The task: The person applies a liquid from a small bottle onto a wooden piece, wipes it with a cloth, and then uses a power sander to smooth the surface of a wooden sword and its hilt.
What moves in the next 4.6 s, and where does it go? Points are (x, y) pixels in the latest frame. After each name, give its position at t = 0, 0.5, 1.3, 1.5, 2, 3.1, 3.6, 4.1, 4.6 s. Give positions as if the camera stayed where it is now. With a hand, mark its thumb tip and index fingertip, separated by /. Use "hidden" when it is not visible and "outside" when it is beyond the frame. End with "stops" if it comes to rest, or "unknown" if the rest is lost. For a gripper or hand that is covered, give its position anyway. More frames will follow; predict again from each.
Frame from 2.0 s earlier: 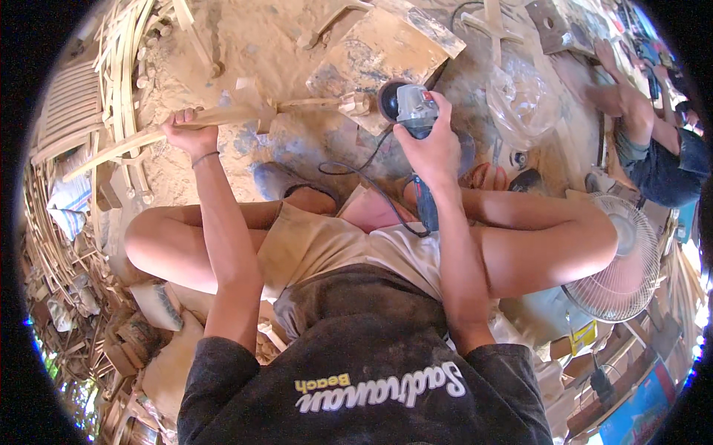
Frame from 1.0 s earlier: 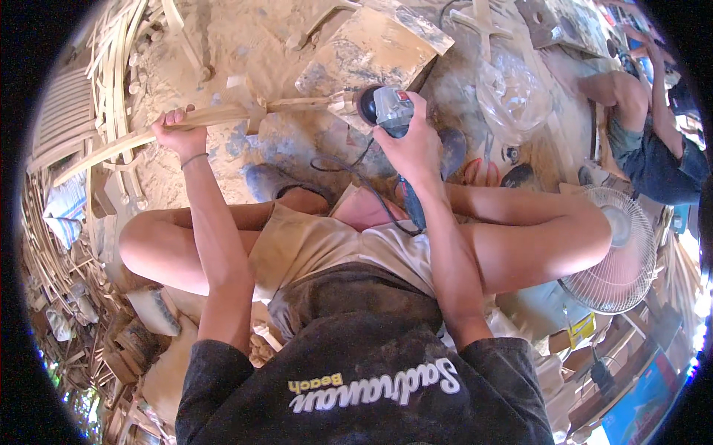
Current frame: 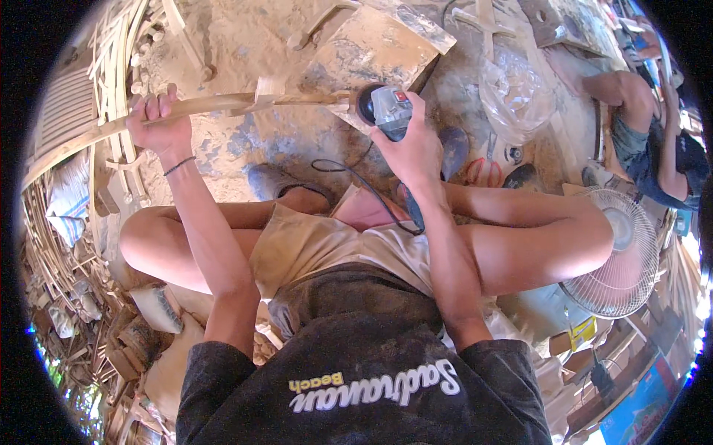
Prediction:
curved wooden sword with crossguard: (203, 105) (210, 86) (226, 101) (226, 101) (221, 102) (203, 115) stops
angle grinder with sanding disc: (394, 125) (390, 123) (396, 127) (403, 128) (406, 127) (405, 118) (405, 114) (416, 119) (400, 121)
left hand: (140, 104)/(141, 116) (152, 68)/(149, 94) (162, 95)/(154, 109) (161, 99)/(152, 109) (153, 97)/(147, 111) (139, 111)/(150, 105) (146, 118)/(155, 122) (147, 124)/(153, 126) (144, 127)/(149, 132)
right hand: (376, 131)/(410, 97) (371, 130)/(406, 94) (377, 131)/(413, 100) (385, 130)/(422, 99) (385, 130)/(423, 103) (390, 121)/(429, 100) (389, 119)/(427, 99) (397, 118)/(434, 94) (379, 124)/(416, 97)

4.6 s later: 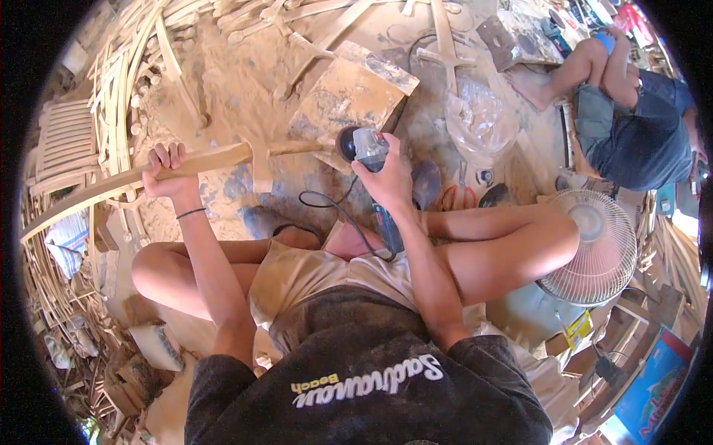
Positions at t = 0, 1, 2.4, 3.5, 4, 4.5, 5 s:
curved wooden sword with crossguard: (203, 162) (202, 161) (208, 155) (198, 180) (218, 194) stops
angle grinder with sanding disc: (374, 160) (376, 161) (389, 159) (413, 150) (408, 154) (372, 160) (372, 165)
left hand: (154, 166)/(157, 172) (154, 164)/(156, 172) (158, 158)/(159, 163) (275, 157)/(260, 132) (297, 157)/(287, 147) (284, 158)/(276, 156) (285, 164)/(278, 162)
right hand: (357, 165)/(387, 138) (361, 167)/(392, 139) (373, 165)/(404, 136) (391, 144)/(428, 130) (385, 152)/(422, 137) (351, 165)/(385, 135) (349, 171)/(387, 134)

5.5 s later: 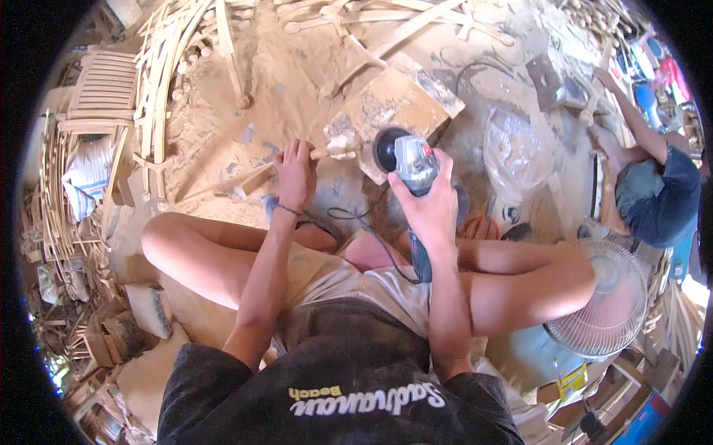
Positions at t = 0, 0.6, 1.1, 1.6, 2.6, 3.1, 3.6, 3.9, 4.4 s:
curved wooden sword with crossguard: (236, 182) (253, 179) (236, 176) (229, 177) (239, 171) (226, 191) (220, 193) (213, 189) (185, 148)
angle grinder with sanding disc: (418, 178) (434, 164) (432, 174) (397, 179) (402, 167) (407, 176) (399, 176) (400, 177) (433, 172)
left hand: (315, 159)/(312, 150) (315, 166)/(308, 155) (308, 159)/(301, 146) (307, 162)/(301, 146) (290, 155)/(284, 146) (298, 152)/(289, 161) (295, 153)/(288, 163) (290, 159)/(285, 160) (265, 148)/(242, 140)
right hand: (393, 176)/(435, 149) (413, 169)/(450, 148) (411, 175)/(446, 160) (375, 180)/(417, 154) (382, 175)/(422, 151) (382, 178)/(422, 149) (371, 183)/(406, 147) (376, 180)/(408, 153) (415, 168)/(436, 155)

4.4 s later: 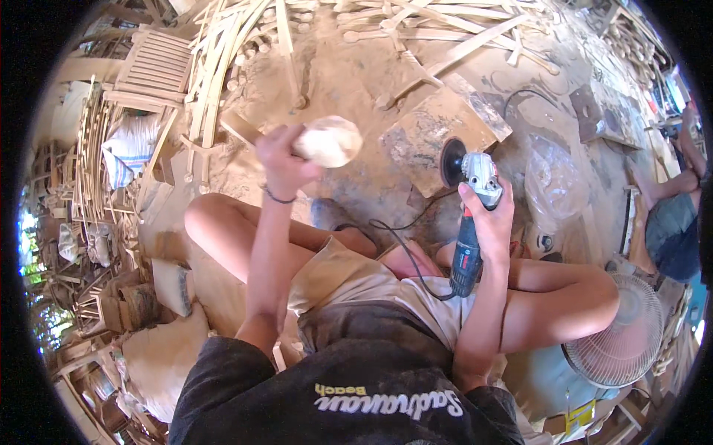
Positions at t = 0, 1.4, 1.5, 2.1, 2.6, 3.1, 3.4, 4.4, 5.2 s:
curved wooden sword with crossguard: (245, 133) (274, 171) (269, 169) (430, 134) stops
angle grinder with sanding disc: (479, 191) (498, 185) (509, 183) (538, 166) (412, 200) (399, 203) (428, 186) (436, 186) (433, 198)
left hand: (326, 146)/(305, 136) (325, 286)/(316, 264) (314, 308)/(305, 269) (374, 228)/(376, 211) (348, 205)/(345, 203) (349, 207)/(344, 205) (349, 207)/(347, 206) (341, 203)/(340, 206) (340, 197)/(350, 208)
right hand: (464, 185)/(484, 176) (491, 162)/(507, 153) (503, 160)/(511, 153) (515, 161)/(547, 133) (400, 213)/(413, 163) (391, 218)/(402, 166) (413, 200)/(432, 152) (419, 201)/(441, 154) (420, 214)/(437, 164)

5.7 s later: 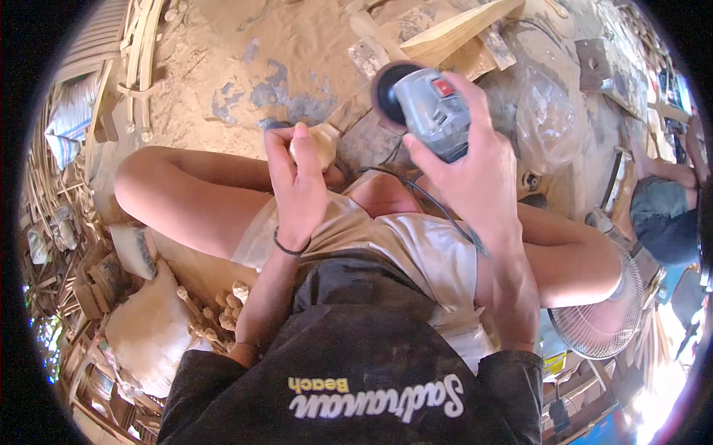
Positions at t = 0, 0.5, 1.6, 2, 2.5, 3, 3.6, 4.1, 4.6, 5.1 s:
curved wooden sword with crossguard: (435, 44) (431, 42) outside outside hidden hidden hidden hidden hidden outside
angle grinder with sanding disc: (438, 125) (409, 145) (595, 162) (588, 150) (660, 131) (460, 54) (492, 47) (508, 48) (480, 43) (441, 29)
left hand: (298, 126)/(304, 133) (297, 130)/(327, 145) (200, 13)/outside (90, 52)/(94, 50) unknown
right hand: (415, 141)/(451, 80) (394, 166)/(418, 95) (569, 146)/(631, 150) (567, 144)/(622, 138) unknown

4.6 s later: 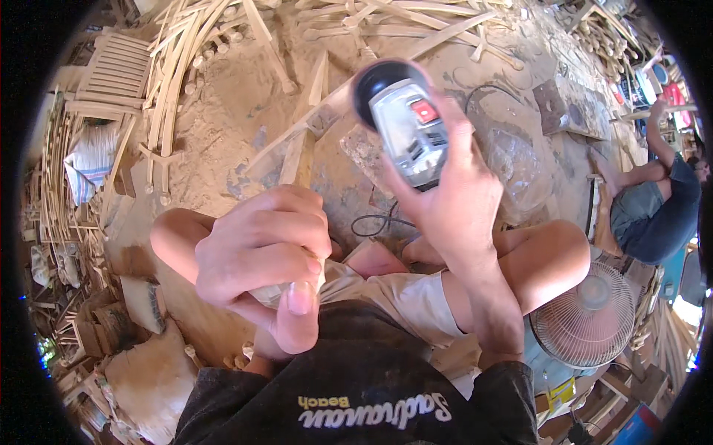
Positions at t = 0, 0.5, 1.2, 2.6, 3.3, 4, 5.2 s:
curved wooden sword with crossguard: (316, 89) (339, 103) (266, 121) (385, 136) (390, 125) (383, 125) (400, 162)
angle grinder with sanding disc: (413, 139) (387, 137) (474, 133) (434, 190) (383, 179) (486, 176) (435, 178)
left hand: (312, 281)/(309, 261) (328, 286)/(329, 269) (221, 225)/(219, 210) (388, 219)/(388, 228) (392, 221)/(381, 218) (381, 215)/(367, 204) (349, 208)/(337, 205)
right hand: (395, 163)/(437, 98) (378, 164)/(415, 98) (443, 135)/(495, 94) (419, 195)/(443, 164) (374, 190)/(391, 154) (466, 170)/(497, 160) (424, 189)/(447, 152)

